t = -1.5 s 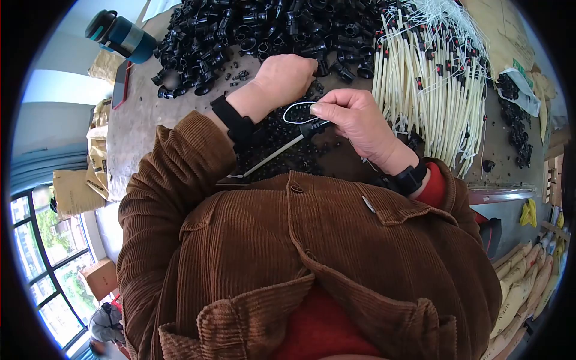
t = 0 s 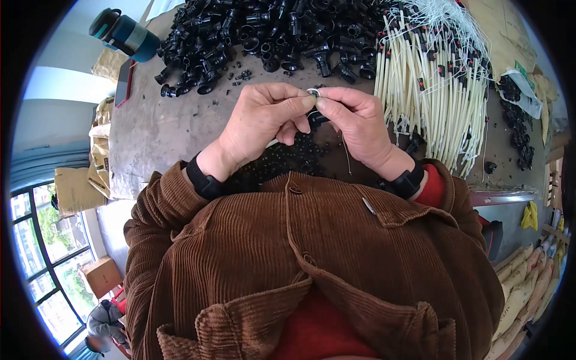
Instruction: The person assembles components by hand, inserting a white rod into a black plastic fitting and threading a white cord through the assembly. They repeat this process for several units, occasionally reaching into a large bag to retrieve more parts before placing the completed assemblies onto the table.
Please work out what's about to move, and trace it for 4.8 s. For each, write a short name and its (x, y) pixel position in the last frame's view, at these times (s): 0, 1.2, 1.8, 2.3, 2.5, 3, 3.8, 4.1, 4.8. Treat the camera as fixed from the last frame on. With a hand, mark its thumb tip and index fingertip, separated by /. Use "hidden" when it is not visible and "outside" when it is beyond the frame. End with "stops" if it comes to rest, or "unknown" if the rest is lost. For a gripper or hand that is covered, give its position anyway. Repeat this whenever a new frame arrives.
white rod assembly with black fitting and cord: (298, 130) (308, 123) (299, 134) (275, 162) (281, 150) (277, 155) (277, 163) (274, 169) (273, 174)
left hand: (309, 98)/(312, 105) (297, 115)/(308, 105) (302, 121)/(304, 107) (274, 97)/(281, 90) (272, 100)/(275, 91) (284, 124)/(285, 124) (278, 122)/(286, 112) (288, 124)/(296, 114) (301, 144)/(306, 139)
right hand: (321, 103)/(314, 99) (318, 107)/(316, 105) (315, 121)/(312, 115) (302, 146)/(292, 139) (312, 127)/(304, 124) (309, 125)/(302, 123) (305, 153)/(297, 153) (304, 162)/(295, 162) (307, 177)/(300, 177)

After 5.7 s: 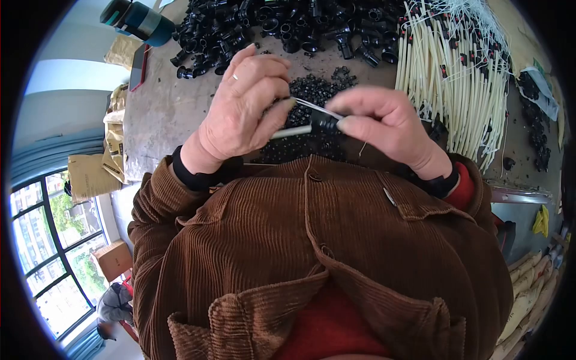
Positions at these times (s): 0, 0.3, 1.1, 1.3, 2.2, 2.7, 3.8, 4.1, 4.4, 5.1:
white rod assembly with black fitting and cord: (301, 130) (309, 79) (336, 95) (336, 105) (350, 117) (159, 187) hidden hidden hidden hidden
white rod with black tip and cord: hidden hidden hidden hidden hidden hidden (451, 164) (443, 154) (429, 145) (331, 92)
black plastic fitting: hidden hidden hidden hidden hidden hidden hidden (400, 87) (354, 93) (237, 110)
left hand: (290, 106)/(290, 99) (282, 90)/(277, 87) (333, 90)/(326, 102) (338, 100)/(328, 111) (348, 112)/(352, 113) (153, 179)/(147, 182) (431, 148)/(436, 137) (401, 91)/(401, 87) (355, 103)/(358, 85) (222, 88)/(235, 110)
right hand: (343, 135)/(334, 132) (369, 92)/(364, 85) (356, 99)/(352, 79) (347, 109)/(345, 88) (350, 134)/(344, 109) (447, 104)/(456, 113) (483, 145)/(478, 149) (458, 129)/(452, 132) (439, 135)/(433, 136) (383, 80)/(369, 76)

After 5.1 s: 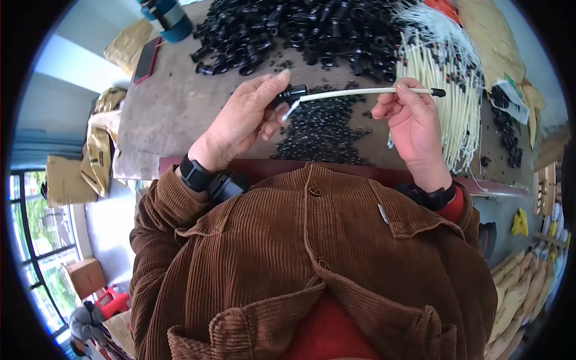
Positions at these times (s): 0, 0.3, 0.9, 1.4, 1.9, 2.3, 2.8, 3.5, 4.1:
white rod with black tip and cord: (366, 91) (323, 83) (294, 96) (302, 100) (245, 127) (262, 126) (281, 125) hidden hidden
black plastic fitting: (289, 94) (246, 104) (265, 108) (281, 98) (282, 100) (286, 111) (291, 124) (287, 136) (287, 133)
left hand: (282, 71)/(285, 95) (238, 82)/(253, 98) (267, 119)/(274, 104) (283, 103)/(291, 83) (271, 97)/(277, 94) (289, 105)/(290, 110) (297, 112)/(300, 119) (289, 149)/(291, 142) (285, 142)/(291, 134)
right hand: (405, 85)/(396, 82) (360, 71)/(352, 70) (293, 119)/(300, 120) (306, 71)/(302, 90) (305, 81)/(298, 82) (301, 115)/(308, 108) (313, 121)/(311, 113) (315, 133)/(314, 130) (309, 132)/(310, 127)

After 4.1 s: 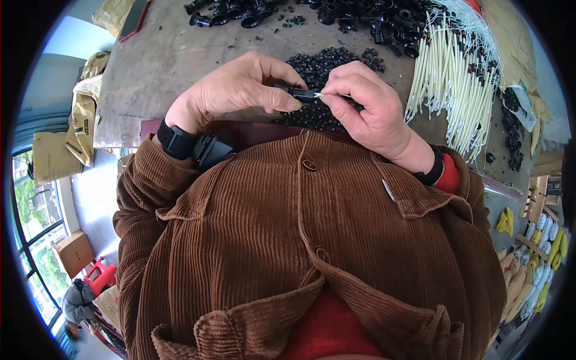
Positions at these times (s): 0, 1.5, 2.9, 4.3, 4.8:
white rod with black tip and cord: hidden hidden (299, 113) (287, 103) (318, 104)
black plastic fitting: (300, 94) (326, 109) (331, 92) (325, 77) (350, 89)
left hand: (298, 105)/(304, 97) (311, 110)/(313, 102) (328, 52)/(338, 41) (327, 64)/(314, 76) (359, 75)/(351, 89)
right hand: (329, 96)/(332, 91) (331, 116)/(319, 70) (334, 71)/(331, 69) (369, 72)/(366, 71) (379, 24)/(370, 31)

